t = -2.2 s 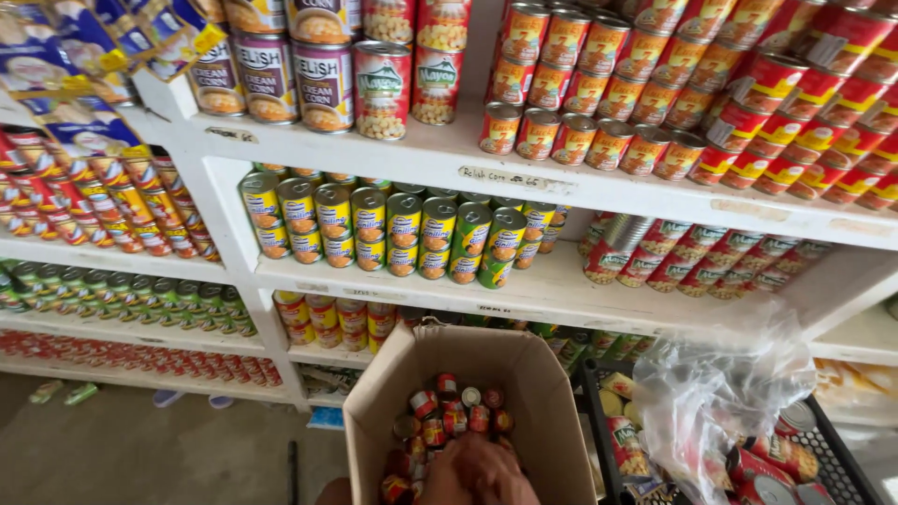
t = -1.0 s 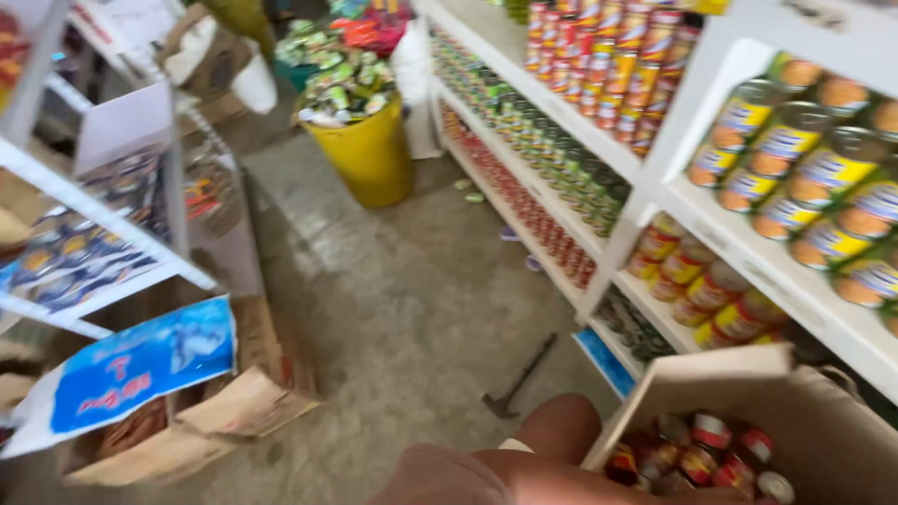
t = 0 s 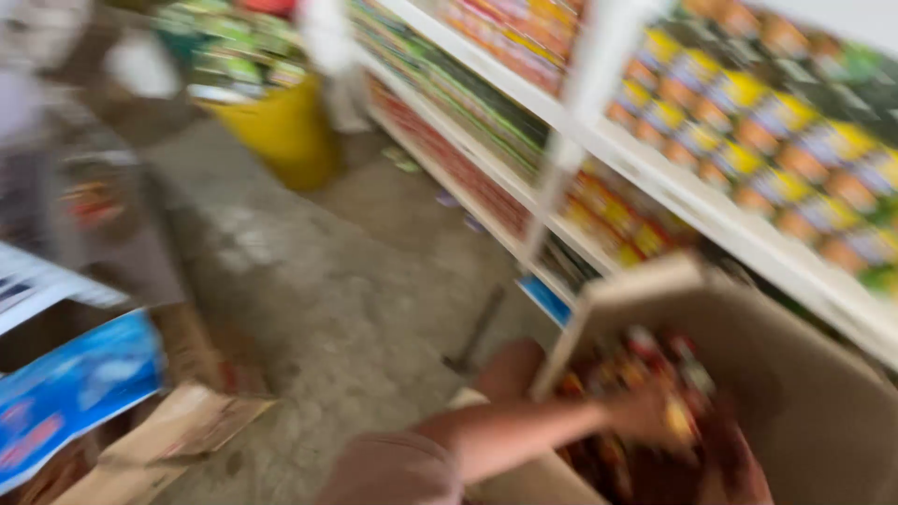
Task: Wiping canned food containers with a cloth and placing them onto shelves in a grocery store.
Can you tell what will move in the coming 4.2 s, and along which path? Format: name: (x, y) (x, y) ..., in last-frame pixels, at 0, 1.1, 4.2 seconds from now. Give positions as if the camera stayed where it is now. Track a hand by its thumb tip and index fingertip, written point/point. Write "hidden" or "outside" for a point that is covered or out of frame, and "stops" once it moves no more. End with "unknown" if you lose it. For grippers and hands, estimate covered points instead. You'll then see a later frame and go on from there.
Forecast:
reddish-brown cloth: (709, 456) outside outside
small red and orange can: (676, 417) (682, 384) hidden
left hand: (694, 448)/(709, 402) (689, 396)/(683, 356) unknown
right hand: (720, 469)/(738, 436) (696, 458)/(709, 458) outside

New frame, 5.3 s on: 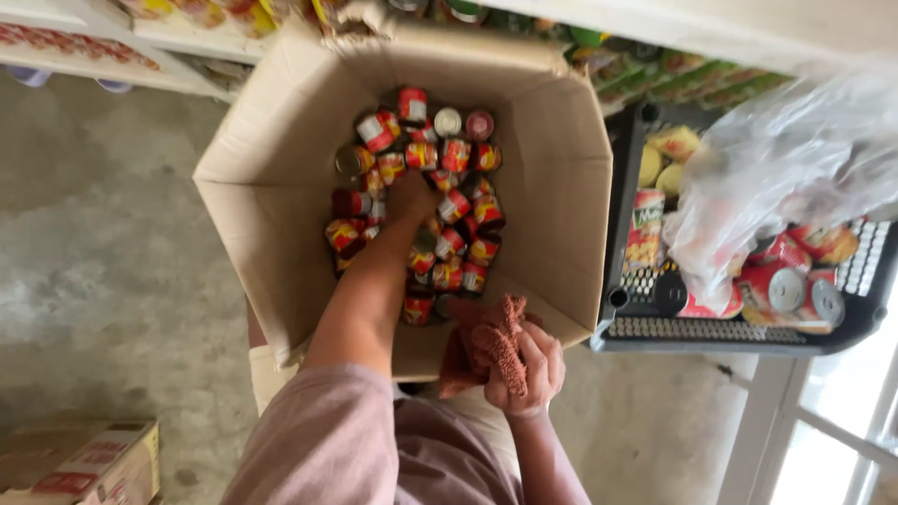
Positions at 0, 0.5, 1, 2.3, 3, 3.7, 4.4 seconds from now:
reddish-brown cloth: (484, 346) (506, 366) (481, 431) (485, 396) (440, 409) (446, 390) (479, 400)
small red and orange can: hidden (469, 261) (447, 360) (451, 362) (452, 344) (447, 354) (441, 363)
left hand: (437, 195)/(420, 190) (482, 304)/(464, 234) (464, 411)/(462, 325) (466, 366)/(464, 328) (455, 370)/(459, 331) (462, 369)/(460, 341) (457, 367)/(449, 322)
right hand: (499, 350)/(508, 331) (520, 355)/(547, 334) (481, 448)/(489, 389) (479, 370)/(485, 381) (444, 401)/(459, 414) (452, 385)/(461, 390) (473, 379)/(484, 390)

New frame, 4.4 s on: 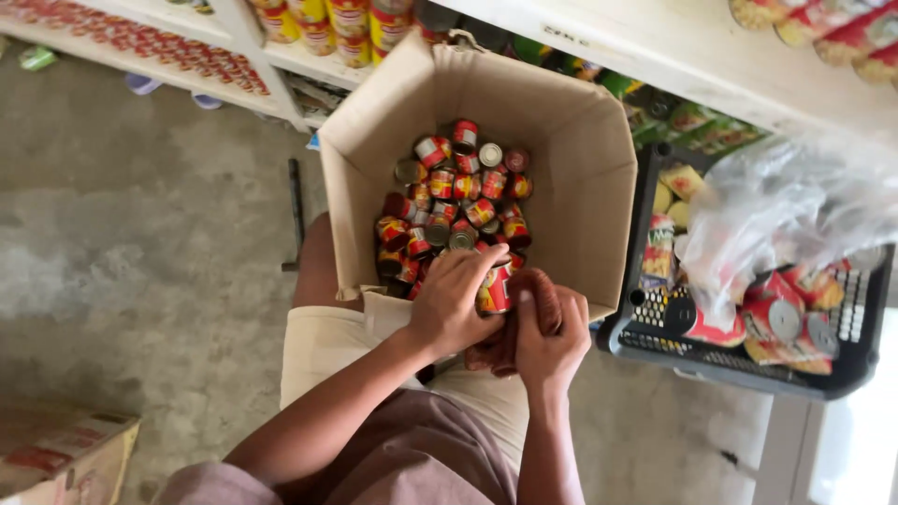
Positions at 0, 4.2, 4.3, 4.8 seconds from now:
reddish-brown cloth: (522, 320) (505, 313) (523, 299) (537, 281)
left hand: (501, 303)/(507, 247) outside (595, 48)/(611, 38) (407, 203)/(408, 200)
right hand: (519, 302)/(527, 311) (547, 262)/(560, 244) (558, 254)/(576, 241) (552, 241)/(569, 237)

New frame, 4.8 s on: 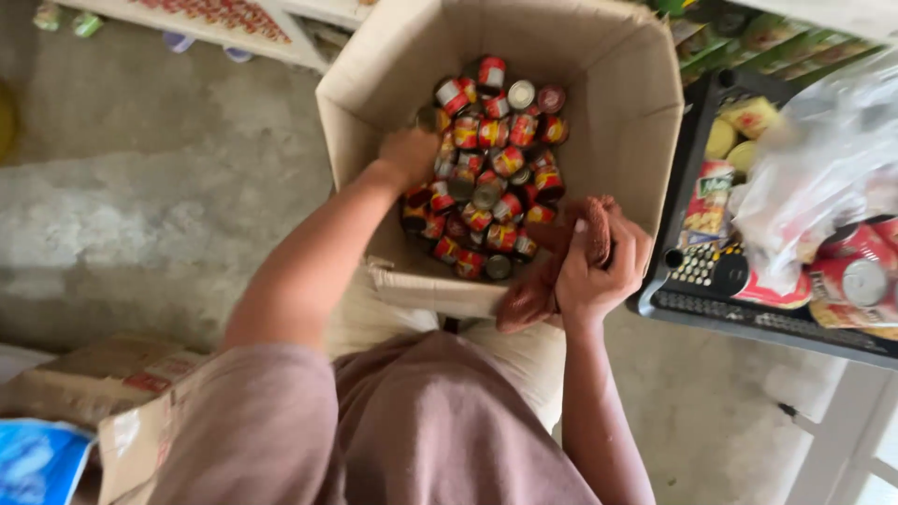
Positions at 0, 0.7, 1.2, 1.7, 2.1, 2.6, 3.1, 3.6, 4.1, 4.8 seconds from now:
reddish-brown cloth: (558, 264) (560, 253) (558, 261) (555, 283) (541, 303) (511, 295) (503, 312) (517, 318) (509, 331) (501, 332)
small red and orange can: hidden hidden hidden (462, 146) (519, 215) (515, 225) (511, 235) (507, 244) (495, 251) (500, 246)
left hand: (428, 160)/(430, 156) (442, 153)/(431, 139) (442, 158)/(434, 152) (459, 161)/(452, 129) (541, 256)/(531, 192) (506, 264)/(535, 211) (508, 264)/(528, 212) (502, 265)/(525, 217) (495, 265)/(522, 223) (504, 267)/(515, 220)
right hand: (578, 218)/(598, 215) (580, 227)/(597, 220) (582, 236)/(595, 224) (584, 230)/(602, 227) (555, 248)/(579, 228) (508, 262)/(509, 244) (502, 267)/(499, 246) (528, 255)/(531, 235) (521, 264)/(527, 239) (513, 262)/(510, 239)

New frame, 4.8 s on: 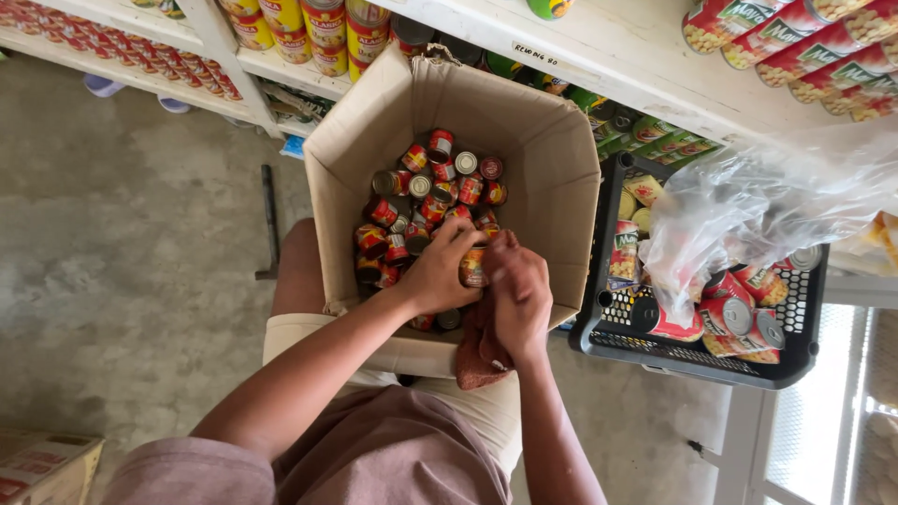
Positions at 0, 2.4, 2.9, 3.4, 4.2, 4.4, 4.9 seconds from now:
reddish-brown cloth: (483, 337) hidden hidden (558, 265) (543, 260) (541, 256) (537, 248)
small red and orange can: (476, 265) outside hidden hidden hidden hidden hidden
left hand: (479, 284)/(488, 241) outside unknown

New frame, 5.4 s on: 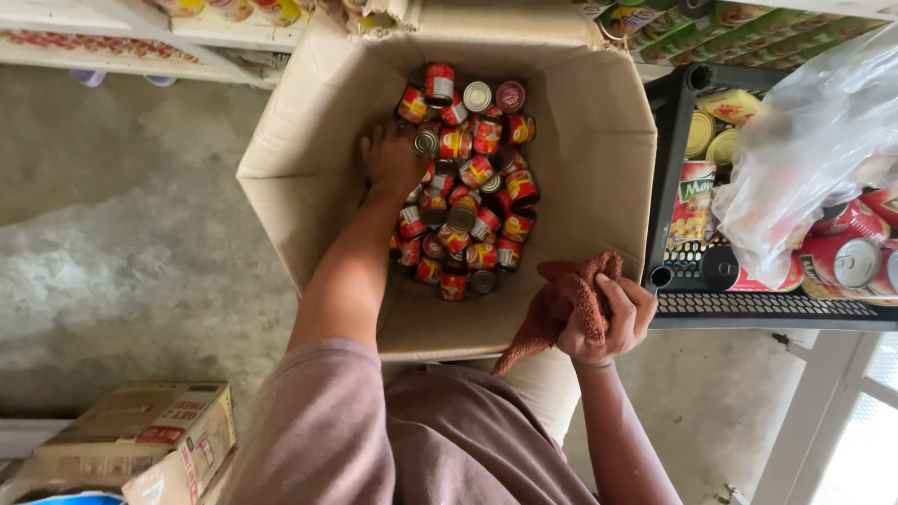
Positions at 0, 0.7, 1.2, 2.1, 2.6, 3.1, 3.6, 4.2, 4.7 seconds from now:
left hand: (426, 149)/(407, 130) (424, 156)/(417, 143) (459, 205)/(464, 194) (441, 177)/(432, 151) (485, 237)/(475, 233) (471, 220)/(473, 209) (468, 213)/(488, 187) (474, 220)/(491, 186) (466, 212)/(464, 200)

